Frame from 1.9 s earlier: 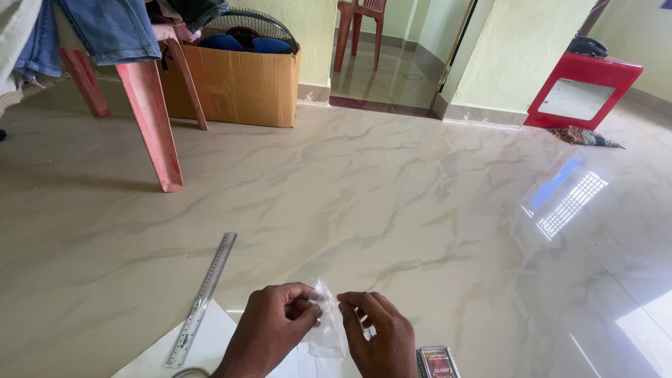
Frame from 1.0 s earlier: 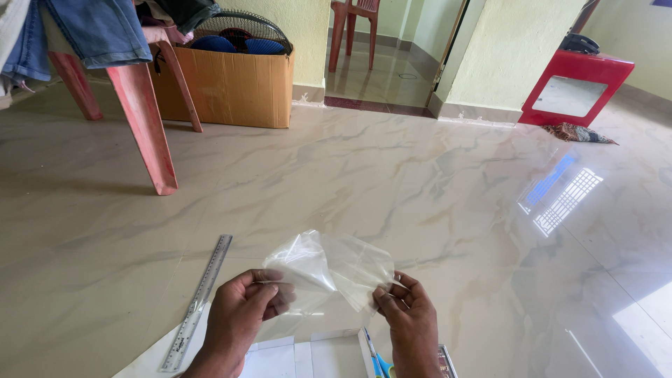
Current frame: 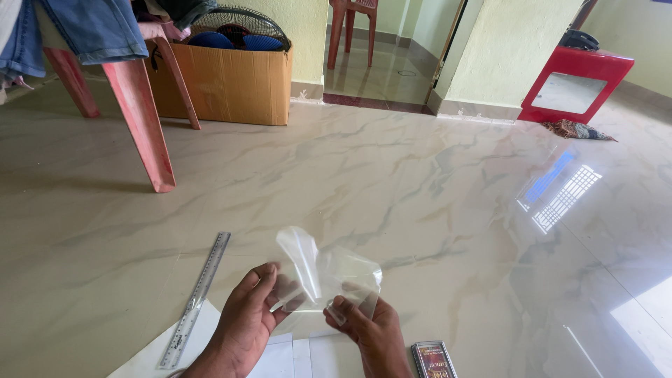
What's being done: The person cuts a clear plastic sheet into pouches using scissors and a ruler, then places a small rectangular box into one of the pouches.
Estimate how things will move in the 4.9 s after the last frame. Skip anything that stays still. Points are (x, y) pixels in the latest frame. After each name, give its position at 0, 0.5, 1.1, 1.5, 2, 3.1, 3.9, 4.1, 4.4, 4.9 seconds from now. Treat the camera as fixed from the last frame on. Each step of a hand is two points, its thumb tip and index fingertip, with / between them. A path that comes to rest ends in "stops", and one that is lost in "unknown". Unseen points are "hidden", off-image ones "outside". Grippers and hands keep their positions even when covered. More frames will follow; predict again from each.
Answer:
clear plastic sheet: (326, 275) (324, 278) (313, 270) (300, 273) (291, 270) (299, 289) (317, 284) (313, 286) (298, 289) (282, 289)
left hand: (270, 264)/(285, 268) (315, 298)/(310, 304) (260, 283)/(265, 293) (244, 266)/(245, 272) (238, 267)/(242, 268) (270, 293)/(238, 249) (276, 291)/(264, 258) (288, 320)/(260, 270) (259, 323)/(278, 280) (260, 300)/(252, 285)
right hand: (341, 296)/(340, 291) (338, 299)/(348, 283) (373, 290)/(367, 287) (384, 285)/(380, 286) (393, 280)/(382, 267) (345, 303)/(339, 293) (350, 309)/(357, 278) (348, 311)/(348, 281) (360, 301)/(364, 277) (377, 352)/(379, 347)

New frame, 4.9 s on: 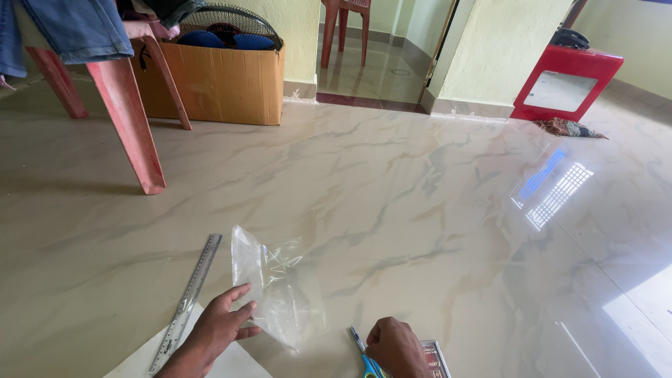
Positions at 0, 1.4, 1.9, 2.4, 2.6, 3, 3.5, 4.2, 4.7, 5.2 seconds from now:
clear plastic sheet: (277, 291) (311, 297) (290, 288) (282, 283) (280, 279) (281, 288) (283, 290) (282, 287) (268, 280) (269, 279)
blue-handled scissors: (366, 359) (366, 359) (366, 359) (366, 359) (366, 359) (359, 342) (355, 337) (364, 331) (362, 321) (343, 311)
left hand: (255, 302)/(246, 287) (277, 313)/(275, 293) (257, 321)/(261, 315) (258, 327)/(258, 311) (254, 322)/(250, 306) (256, 323)/(267, 323) (263, 336)/(268, 323) (264, 337)/(264, 322) (274, 343)/(257, 311) (269, 336)/(269, 331)
right hand: (373, 353)/(376, 348) (359, 312)/(352, 313) (371, 338)/(376, 328) (376, 365)/(382, 349) (381, 336)/(379, 334) (379, 347)/(381, 339) (370, 345)/(378, 334) (374, 323)/(376, 314) (375, 323)/(371, 308) (354, 300)/(351, 301)

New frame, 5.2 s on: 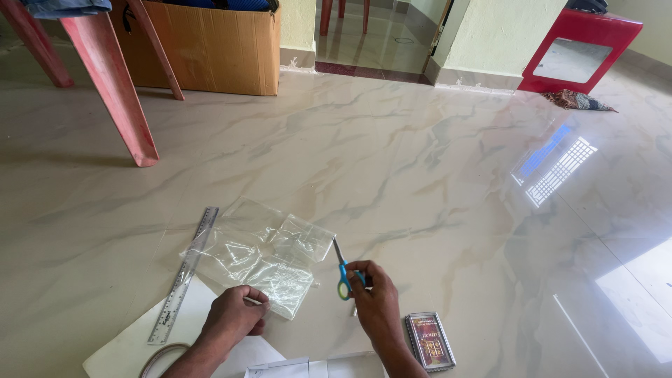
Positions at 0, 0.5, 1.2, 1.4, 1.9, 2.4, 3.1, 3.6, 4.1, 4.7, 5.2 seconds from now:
blue-handled scissors: (342, 269) (307, 280) (318, 269) (318, 259) (281, 280) (298, 288) (326, 283) (322, 282) (332, 271) (336, 263) (338, 265)
left hand: (264, 308)/(265, 304) (284, 301)/(285, 297) (247, 279)/(252, 265) (250, 287)/(248, 280) (287, 277)/(293, 277) (297, 287)/(301, 285) (276, 304)/(279, 294) (285, 297)/(281, 297) (299, 284)/(300, 285) (289, 246)/(288, 248) (299, 273)/(302, 271)
right hand: (350, 273)/(348, 273) (303, 303)/(303, 297) (322, 283)/(321, 274) (321, 290)/(332, 262) (305, 293)/(306, 279) (307, 304)/(312, 283) (328, 297)/(331, 287) (323, 301)/(329, 286) (328, 289)/(337, 274) (331, 280)/(337, 263) (328, 285)/(342, 270)

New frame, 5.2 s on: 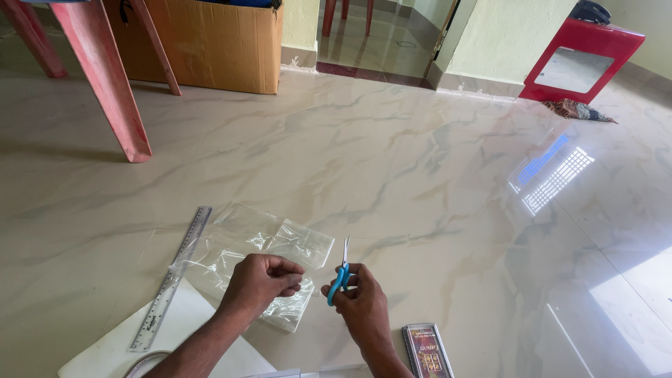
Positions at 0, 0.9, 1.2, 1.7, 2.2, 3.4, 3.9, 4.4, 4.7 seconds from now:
clear plastic sheet: (260, 254) (260, 256) (260, 257) (259, 257) (261, 258) (270, 260) stops
blue-handled scissors: (342, 273) (321, 279) (343, 266) (349, 257) (329, 268) (318, 281) (326, 273) (331, 267) (336, 263)
left hand: (295, 276)/(298, 275) (297, 305)/(289, 309) (294, 306)/(281, 318) (284, 304)/(286, 301) (286, 289)/(292, 292) (289, 322)/(297, 274) (300, 287)/(300, 283) (296, 274)/(298, 277) (299, 277)/(298, 277)
right hand: (325, 290)/(340, 275) (318, 291)/(327, 277) (339, 272)/(347, 263) (332, 271)/(346, 262) (310, 282)/(320, 274) (320, 295)/(319, 282) (312, 284)/(317, 274) (312, 279)/(315, 265) (313, 272)/(319, 260)

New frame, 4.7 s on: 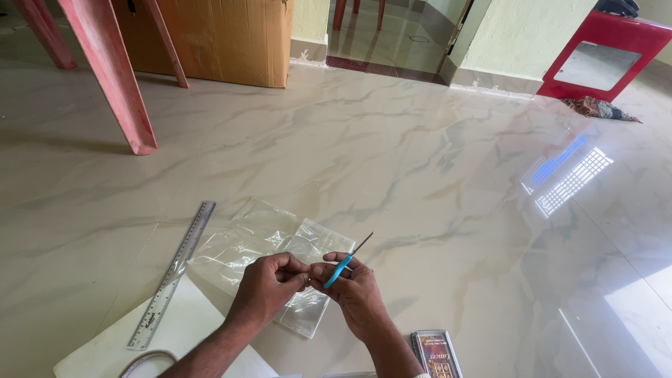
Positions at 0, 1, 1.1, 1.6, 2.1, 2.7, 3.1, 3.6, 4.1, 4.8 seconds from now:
clear plastic sheet: (277, 254) (277, 254) (277, 254) (269, 259) (280, 265) (312, 252) stops
blue-handled scissors: (344, 262) (345, 257) (338, 262) (309, 280) (324, 284) (324, 273) (329, 270) (359, 261) (359, 262) (349, 264)
left hand: (306, 276)/(305, 276) (269, 246)/(270, 240) (237, 240)/(238, 230) (141, 235)/(121, 215) (217, 258)/(204, 251) (256, 278)/(253, 283) (250, 285)/(249, 288) (249, 285)/(246, 289) (231, 266)/(240, 273) (240, 285)/(244, 277)
right hand: (321, 271)/(327, 259) (320, 262)/(331, 253) (312, 271)/(325, 263) (292, 307)/(310, 272) (332, 309)/(322, 277) (317, 291)/(331, 268) (321, 288)/(335, 264) (339, 263)/(350, 255) (338, 266)/(350, 255) (330, 274)/(343, 256)

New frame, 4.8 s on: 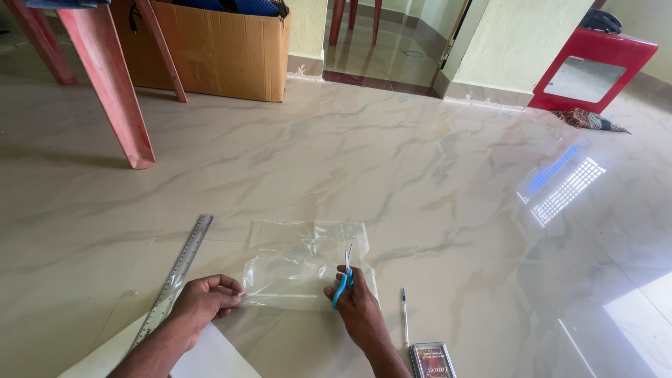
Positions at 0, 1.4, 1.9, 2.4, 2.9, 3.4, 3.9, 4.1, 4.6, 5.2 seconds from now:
clear plastic sheet: (307, 265) (291, 263) stops
blue-handled scissors: (346, 277) (297, 308) (288, 325) (293, 317) (292, 316) (296, 311) stops
left hand: (237, 300)/(241, 291) (276, 289)/(280, 295) (273, 292)/(277, 287) (280, 291)/(285, 297) (290, 286)/(288, 301) (286, 290)/(290, 292) stops
right hand: (328, 287)/(340, 268) (288, 309)/(280, 324) (280, 313)/(271, 344) (284, 310)/(274, 335) (284, 307)/(274, 335) (286, 303)/(277, 332) (286, 303)/(279, 332) (287, 304)/(280, 332) (286, 308)/(282, 334) (289, 309)/(282, 332)

